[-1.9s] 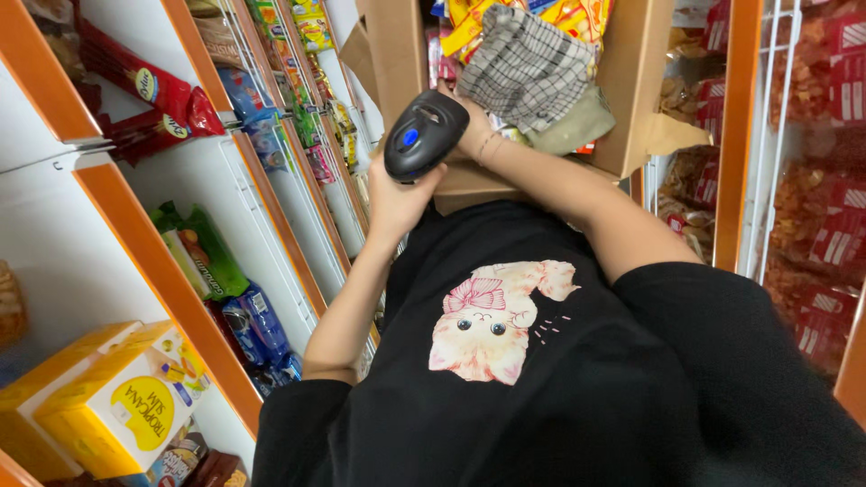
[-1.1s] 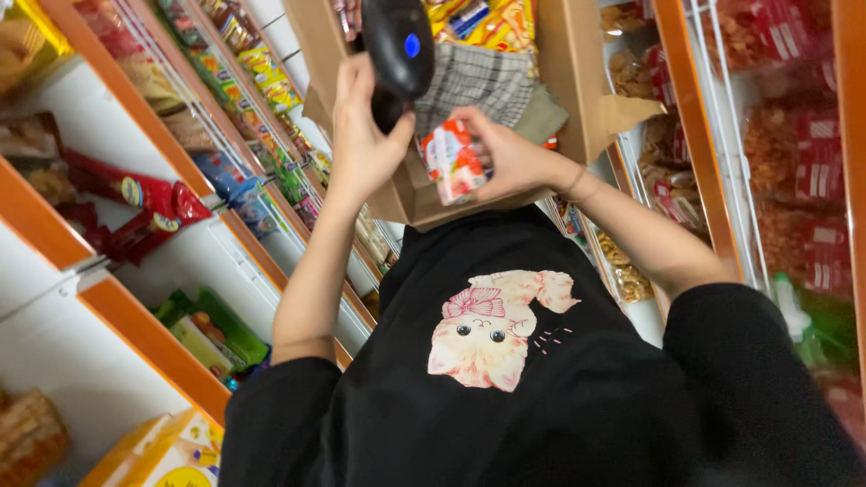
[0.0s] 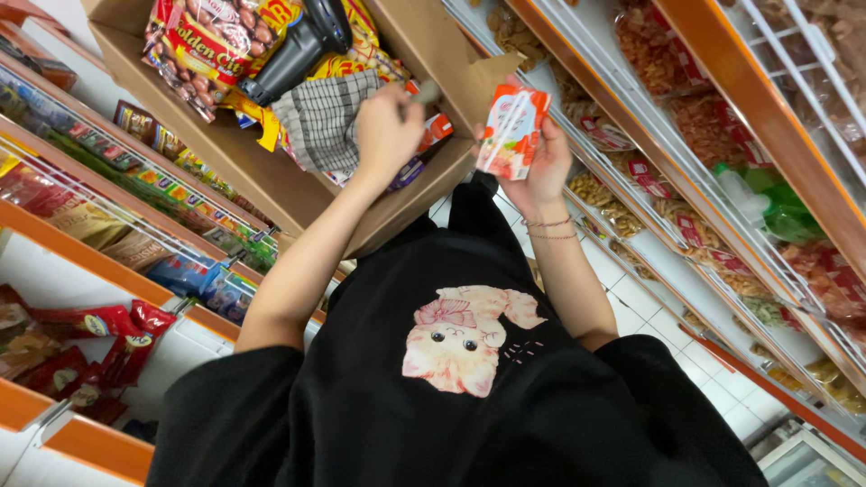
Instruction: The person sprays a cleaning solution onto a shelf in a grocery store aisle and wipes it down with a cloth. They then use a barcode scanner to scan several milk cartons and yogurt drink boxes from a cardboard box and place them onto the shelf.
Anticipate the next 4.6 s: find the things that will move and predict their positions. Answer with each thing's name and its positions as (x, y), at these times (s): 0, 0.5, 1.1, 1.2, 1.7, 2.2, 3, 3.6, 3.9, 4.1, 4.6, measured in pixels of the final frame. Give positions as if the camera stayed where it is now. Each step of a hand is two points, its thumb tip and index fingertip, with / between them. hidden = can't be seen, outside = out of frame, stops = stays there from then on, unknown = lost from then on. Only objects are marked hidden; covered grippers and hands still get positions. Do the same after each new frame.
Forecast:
orange and white yogurt drink carton: (511, 131) (474, 181) (455, 148) (457, 147) (517, 111) (579, 74) (528, 113) (555, 119) (554, 89) (599, 82) (525, 122)
olive green cloth: (424, 95) (484, 111) (427, 90) (433, 116) (481, 141) (483, 137) hidden hidden hidden hidden hidden
gray checkered cloth: (325, 122) (325, 122) (325, 122) (325, 122) (325, 122) (325, 122) (496, 146) (501, 221) (542, 171) (537, 211) (539, 184)
left hand: (412, 107)/(405, 105) (469, 163)/(486, 119) (435, 169)/(403, 94) (453, 167)/(429, 100) (482, 189)/(503, 154) (470, 164)/(478, 122) (489, 163)/(461, 77) (466, 226)/(484, 184) (503, 194)/(525, 129) (495, 229)/(530, 192) (543, 184)/(498, 89)
right hand: (547, 119)/(510, 80) (491, 138)/(485, 89) (484, 128)/(466, 102) (474, 135)/(473, 96) (516, 119)/(485, 78) (656, 68)/(592, 26) (562, 119)/(532, 74) (613, 86)/(529, 84) (554, 107)/(518, 83) (641, 61)/(599, 44) (541, 122)/(511, 88)

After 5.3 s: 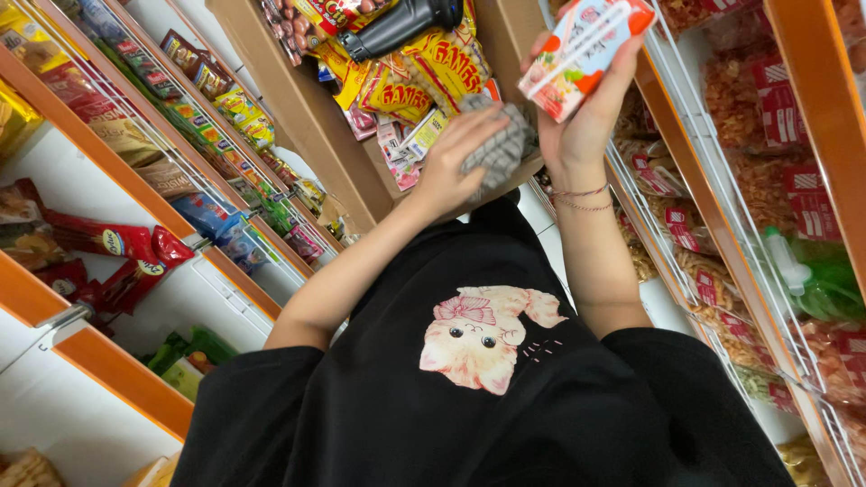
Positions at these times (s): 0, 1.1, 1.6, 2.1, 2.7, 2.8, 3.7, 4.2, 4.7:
black barcode scanner: (406, 19) outside (415, 40) outside hidden hidden hidden hidden hidden
orange and white yogurt drink carton: (585, 54) (529, 43) (558, 51) (644, 136) outside outside hidden hidden hidden
left hand: (476, 165)/(503, 120) (404, 104)/(402, 81) (438, 191)/(430, 141) (432, 158)/(478, 113) outside outside outside outside outside
right hand: (640, 46)/(567, 23) (526, 40)/(573, 3) (554, 49)/(611, 20) (635, 141)/(717, 81) outside unknown

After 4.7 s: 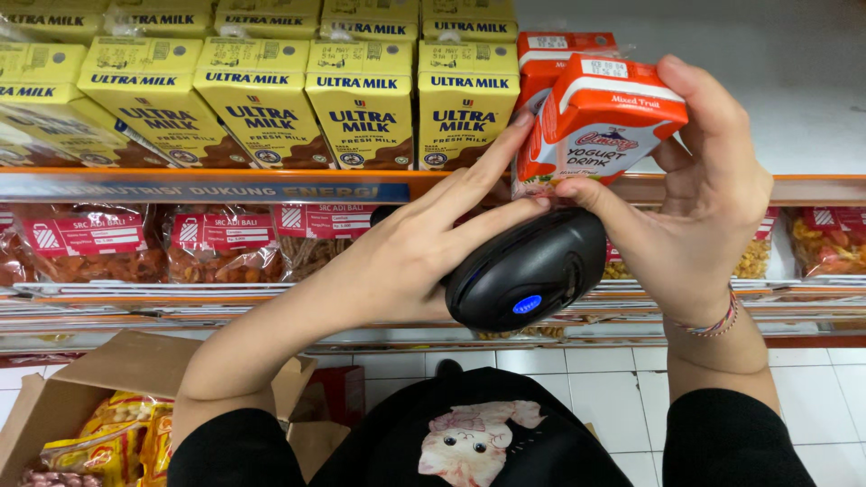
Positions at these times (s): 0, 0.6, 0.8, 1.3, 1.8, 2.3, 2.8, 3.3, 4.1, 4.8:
black barcode scanner: (526, 268) (493, 263) (485, 253) (499, 251) (494, 248) (472, 251) (475, 248) (488, 259) (498, 266) (488, 250)
orange and white yogurt drink carton: (595, 122) (576, 118) (576, 114) (586, 119) (590, 122) (593, 123) (586, 122) (586, 122) (577, 134) (572, 129)
yellow Ultra Milk carton: (467, 103) (467, 103) (467, 103) (467, 103) (467, 103) (479, 122) stops
yellow Ultra Milk carton: (468, 20) (468, 20) (468, 20) (468, 20) (476, 49) stops
left hand: (495, 294)/(540, 201) (484, 270)/(506, 187) (478, 277)/(503, 174) (427, 270)/(508, 161) (422, 271)/(499, 156) (402, 278)/(485, 164) (381, 266)/(498, 155) (416, 283)/(501, 156) (417, 301)/(492, 144) (412, 279)/(510, 131)
right hand: (566, 181)/(664, 79) (552, 172)/(633, 67) (552, 169)/(631, 67) (557, 174)/(629, 77) (559, 179)/(633, 81) (567, 179)/(637, 78) (559, 170)/(632, 74) (558, 168)/(632, 73) (573, 159)/(612, 79) (563, 158)/(608, 85)

